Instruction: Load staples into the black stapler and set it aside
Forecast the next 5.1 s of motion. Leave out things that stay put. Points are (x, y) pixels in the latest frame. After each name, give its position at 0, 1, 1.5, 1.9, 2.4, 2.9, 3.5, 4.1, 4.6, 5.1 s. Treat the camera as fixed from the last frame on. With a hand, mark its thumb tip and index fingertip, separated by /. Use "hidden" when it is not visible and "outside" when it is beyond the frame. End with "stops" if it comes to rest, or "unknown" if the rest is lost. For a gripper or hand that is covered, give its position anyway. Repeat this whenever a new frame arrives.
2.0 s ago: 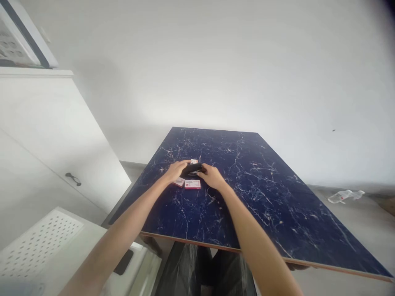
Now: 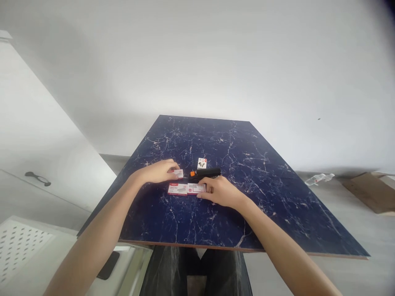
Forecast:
black stapler with orange button: (204, 174) (208, 174) (213, 180) stops
red and white staple box: (178, 174) (192, 159) (206, 176) (207, 174) (202, 174) (202, 171) (199, 165) (207, 171) (204, 178) (205, 183)
left hand: (180, 176)/(179, 172) (189, 165)/(190, 156) (197, 179)/(203, 169) (198, 174)/(201, 168) (197, 171)/(199, 168) (195, 169)/(198, 166) (192, 164)/(193, 161) (198, 171)/(200, 167) (195, 173)/(206, 171) (196, 169)/(212, 173)
right hand: (200, 196)/(199, 188) (219, 175)/(217, 170) (215, 176)/(214, 166) (216, 175)/(213, 169) (217, 174)/(214, 169) (218, 174)/(212, 172) (232, 165)/(235, 169) (220, 166)/(215, 170) (214, 180)/(215, 180) (215, 196)/(221, 188)

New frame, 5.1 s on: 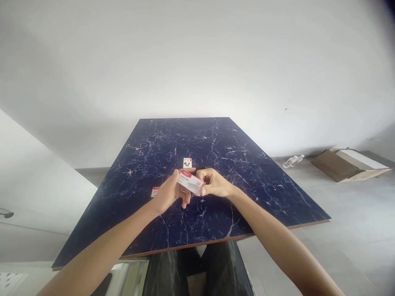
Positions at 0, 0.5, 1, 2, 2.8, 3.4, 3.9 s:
red and white staple box: (191, 183) (214, 182) (210, 188) stops
left hand: (179, 171)/(196, 171) (171, 164)/(177, 159) (180, 173)/(182, 173) (178, 176)/(179, 169) stops
right hand: (200, 194)/(207, 185) (218, 174)/(225, 177) (206, 179)/(207, 178) (214, 168)/(211, 166) (208, 173)/(208, 170) (207, 175)/(206, 176) (207, 177)/(206, 177)

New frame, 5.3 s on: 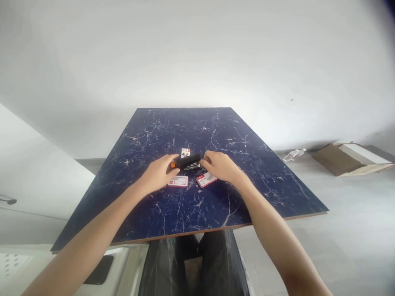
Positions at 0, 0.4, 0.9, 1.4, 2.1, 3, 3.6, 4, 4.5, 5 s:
black stapler with orange button: (186, 162) (196, 167) (198, 167) (198, 167) hidden hidden hidden (195, 169) stops
red and white staple box: (206, 179) (207, 177) (210, 164) (209, 160) (173, 171) (176, 174) (176, 171) (180, 171) (182, 171) (183, 173)
red and white staple box: (158, 183) (158, 183) (166, 172) (172, 177) hidden (174, 180) (172, 176) (179, 180) (182, 181) (182, 181)
left hand: (179, 169)/(180, 155) (196, 181)/(194, 157) (163, 178)/(169, 170) (168, 185)/(177, 167) (170, 183)/(174, 151) (170, 183)/(177, 151) (173, 186)/(179, 151) (180, 185)/(184, 154) (176, 161)/(179, 146) (183, 164)/(188, 156)
right hand: (203, 162)/(205, 163) (204, 186)/(202, 161) (209, 171)/(205, 155) (208, 167)/(206, 154) (176, 180)/(172, 166) (179, 180)/(175, 169) (171, 184)/(174, 168) (191, 161)/(196, 154) (196, 149)/(194, 155) (197, 148)/(193, 154)

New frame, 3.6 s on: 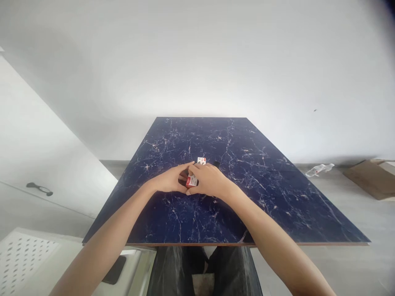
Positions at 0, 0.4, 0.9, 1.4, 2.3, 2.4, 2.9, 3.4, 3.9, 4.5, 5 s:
black stapler with orange button: hidden (211, 179) (210, 177) (209, 177) (232, 167) (245, 167) (283, 154) (286, 155) (282, 156) (284, 156) (297, 157)
red and white staple box: (193, 179) (196, 179) (199, 180) (199, 182) (221, 176) (233, 173) (269, 160) (270, 160) (268, 160) (266, 160) (264, 158)
red and white staple box: (189, 184) (195, 188) (198, 189) (198, 190) (223, 183) (235, 180) (273, 165) (275, 166) (271, 166) (271, 166) hidden
red and white staple box: hidden (196, 191) (198, 192) (198, 193) (223, 185) (235, 183) (274, 168) (276, 170) (271, 170) (271, 169) hidden
small white printed box: (201, 161) (201, 161) (201, 161) (202, 167) (219, 164) (231, 161) (267, 151) (266, 151) (265, 151) (265, 151) (262, 151)
left hand: (190, 194)/(196, 160) (196, 193)/(200, 162) (193, 169)/(196, 155) (200, 173)/(204, 164) (222, 190)/(222, 157) (234, 187)/(233, 155) (273, 172)/(270, 145) (273, 170)/(269, 149) (273, 175)/(269, 148) (273, 173)/(270, 146) (226, 178)/(224, 174)
right hand: (188, 192)/(191, 175) (208, 170)/(212, 163) (212, 158)/(210, 164) (214, 157)/(209, 163) (232, 176)/(234, 171) (246, 178)/(246, 174) (285, 162)/(283, 157) (282, 159)/(286, 153) (286, 159)/(281, 155) (289, 161)/(286, 156) (270, 164)/(265, 170)

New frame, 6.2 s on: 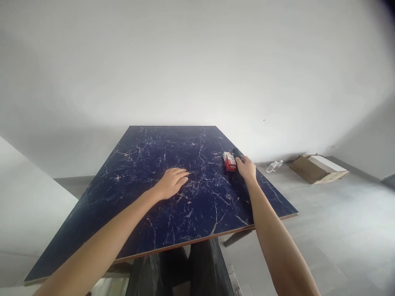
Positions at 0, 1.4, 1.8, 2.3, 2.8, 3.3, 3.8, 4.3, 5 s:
black stapler with orange button: (238, 156) (141, 176) (145, 174) (146, 171) (143, 175) (145, 173) (131, 177) stops
red and white staple box: (230, 162) (139, 172) (135, 172) (134, 169) (133, 170) (131, 164) (169, 163) (171, 166) (169, 169)
red and white staple box: (230, 167) (133, 177) (132, 176) (131, 175) stops
small white printed box: (227, 155) (144, 164) stops
left hand: (185, 180)/(189, 175) (132, 170)/(137, 163) (131, 175)/(136, 165) (132, 175)/(135, 165) (131, 173)/(133, 166) (130, 165)/(127, 160) (163, 163)/(164, 156) (163, 168)/(166, 161) (162, 168)/(164, 166)
right hand: (236, 160)/(238, 158) (148, 181)/(150, 174) (152, 176)/(156, 172) (158, 174)/(155, 168) (165, 171)/(161, 169) (169, 167)/(165, 166) (175, 161)/(173, 161) (177, 165)/(173, 164) (183, 159)/(184, 158)

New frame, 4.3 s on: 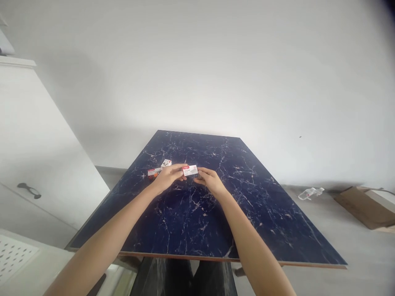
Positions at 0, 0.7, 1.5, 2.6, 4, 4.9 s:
left hand: (184, 172)/(188, 165) (183, 172)/(185, 170) (185, 173)/(187, 171) (190, 178)/(191, 176) (184, 170)/(187, 169) (191, 178)/(192, 172)
right hand: (197, 171)/(194, 169) (205, 167)/(205, 166) (205, 170)/(204, 166) (201, 175)/(202, 174) (201, 168)/(198, 169) (196, 173)/(194, 168)

